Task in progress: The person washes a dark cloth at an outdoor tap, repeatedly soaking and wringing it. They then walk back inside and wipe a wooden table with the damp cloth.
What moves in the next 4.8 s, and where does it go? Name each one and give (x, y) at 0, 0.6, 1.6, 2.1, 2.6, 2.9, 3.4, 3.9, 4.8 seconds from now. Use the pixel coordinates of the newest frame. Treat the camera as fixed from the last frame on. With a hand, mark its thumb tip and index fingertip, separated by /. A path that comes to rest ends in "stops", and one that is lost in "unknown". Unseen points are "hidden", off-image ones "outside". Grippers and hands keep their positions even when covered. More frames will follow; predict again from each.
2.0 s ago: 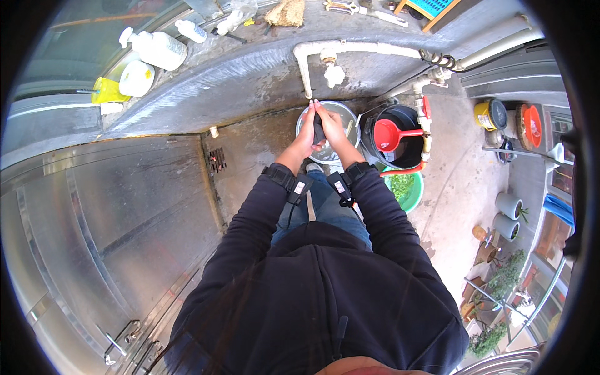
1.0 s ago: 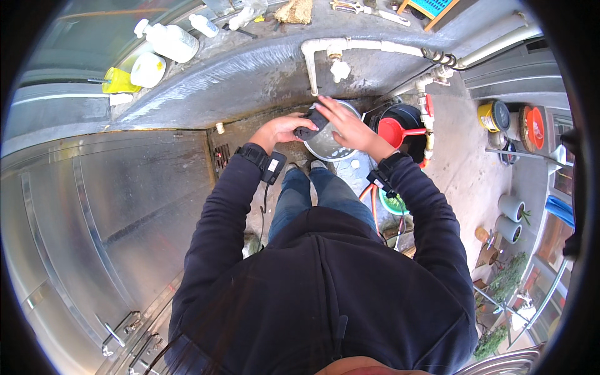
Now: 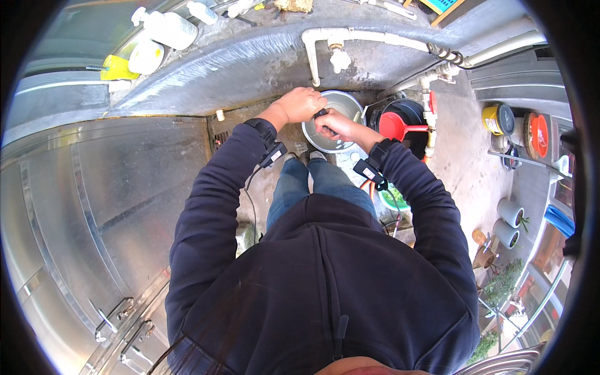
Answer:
dark grey cloth: (322, 113) (313, 98) (319, 103) (317, 101) (258, 120) (263, 124) (355, 232) (361, 302) outside
left hand: (316, 110)/(315, 106) (312, 104)/(311, 104) (314, 97)/(313, 93) (310, 105)/(310, 95) (266, 130)/(262, 134) (269, 133)/(264, 134) (341, 238)/(347, 226) (362, 300)/(363, 298) outside
right hand: (315, 126)/(318, 129) (335, 114)/(319, 93) (312, 117)/(318, 116) (313, 116)/(315, 109) (365, 154)/(372, 144) (370, 199)/(377, 194) (360, 241)/(358, 229) (353, 310)/(357, 304) (352, 371)/(354, 369)

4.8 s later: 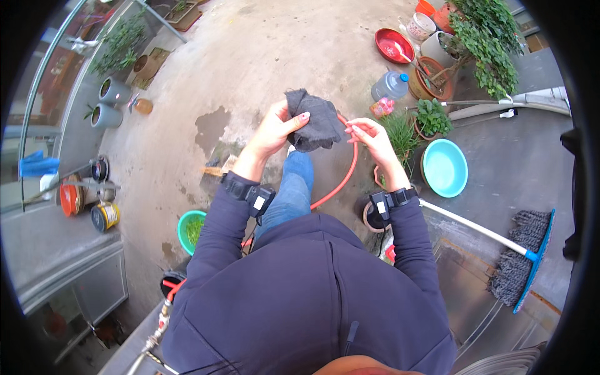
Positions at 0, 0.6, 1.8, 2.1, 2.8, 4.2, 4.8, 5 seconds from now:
dark grey cloth: (314, 121) (340, 5) outside outside outside outside outside outside
left hand: (310, 113)/(316, 101) outside outside outside outside outside outside outside
right hand: (354, 129)/(348, 122) (340, 18)/(333, 16) outside outside outside unknown

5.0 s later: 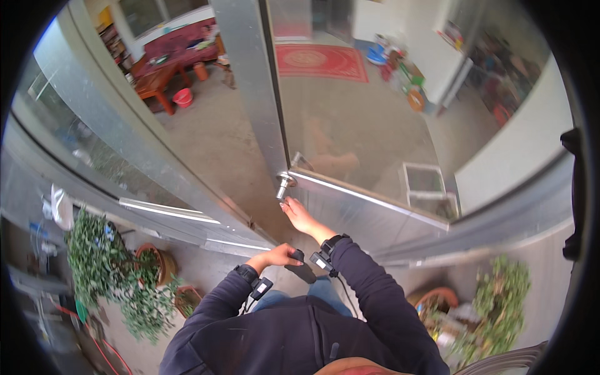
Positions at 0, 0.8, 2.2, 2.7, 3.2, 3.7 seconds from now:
dark grey cloth: (301, 267) (297, 170) (182, 97) (198, 78) (206, 73) (215, 68)
metal-framed glass door with lever handle: (366, 187) (395, 137) (438, 109) (407, 131) (401, 109) (405, 147)
left hand: (299, 264)/(298, 263) (289, 158)/(289, 160) (172, 96)/(172, 96) (184, 73)/(184, 74) (194, 63)/(193, 65) (208, 57)/(206, 60)
right hand: (282, 206)/(284, 204) (349, 130)/(351, 134) (371, 144)/(376, 143) (339, 128)/(352, 137) (346, 107)/(370, 104) (350, 128)/(377, 134)

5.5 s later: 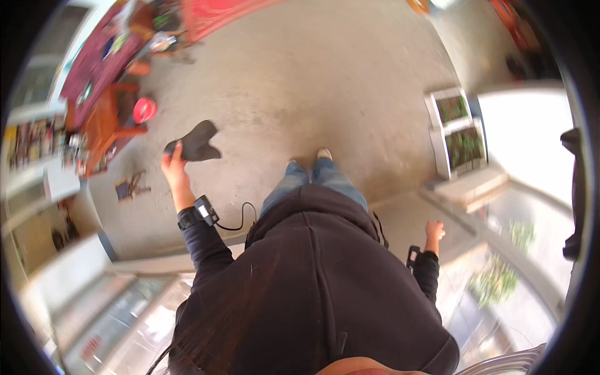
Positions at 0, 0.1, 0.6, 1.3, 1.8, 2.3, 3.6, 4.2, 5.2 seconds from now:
dark grey cloth: (196, 143) (195, 144) (204, 185) (129, 184) (106, 172) (95, 155) (110, 132) (113, 132) (119, 130)
left hand: (177, 147)/(176, 145) (176, 148)/(176, 145) (190, 172)/(192, 169) (124, 192)/(127, 191) (106, 179)/(108, 184) (94, 162)/(95, 166) (111, 139)/(112, 140) (112, 139)/(113, 142) (116, 138)/(118, 140)
right hand: (428, 221)/(438, 222) (432, 206)/(440, 206) (268, 117)/(252, 93) (130, 165)/(130, 163) (104, 156)/(103, 161) (93, 142)/(92, 145) (110, 124)/(110, 125) (113, 124)/(113, 122) (121, 124)/(123, 120)

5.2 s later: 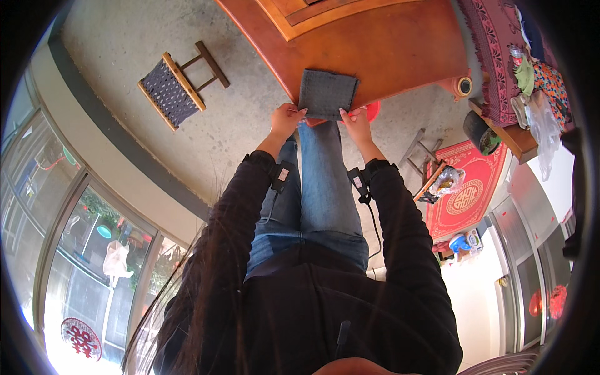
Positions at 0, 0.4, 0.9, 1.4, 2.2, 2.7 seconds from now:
dark grey cloth: (327, 95) (327, 93) (329, 80) (327, 81) (296, 53) (289, 56)
left hand: (305, 110)/(298, 111) (302, 101)/(297, 102) (290, 86)/(287, 85) (258, 135)/(260, 133) (240, 167)/(245, 165) (228, 177)/(230, 172)
right hand: (341, 112)/(351, 113) (347, 108)/(347, 114) (360, 93)/(361, 91) (317, 103)/(306, 84) (290, 78)/(276, 60) (310, 72)/(300, 56)

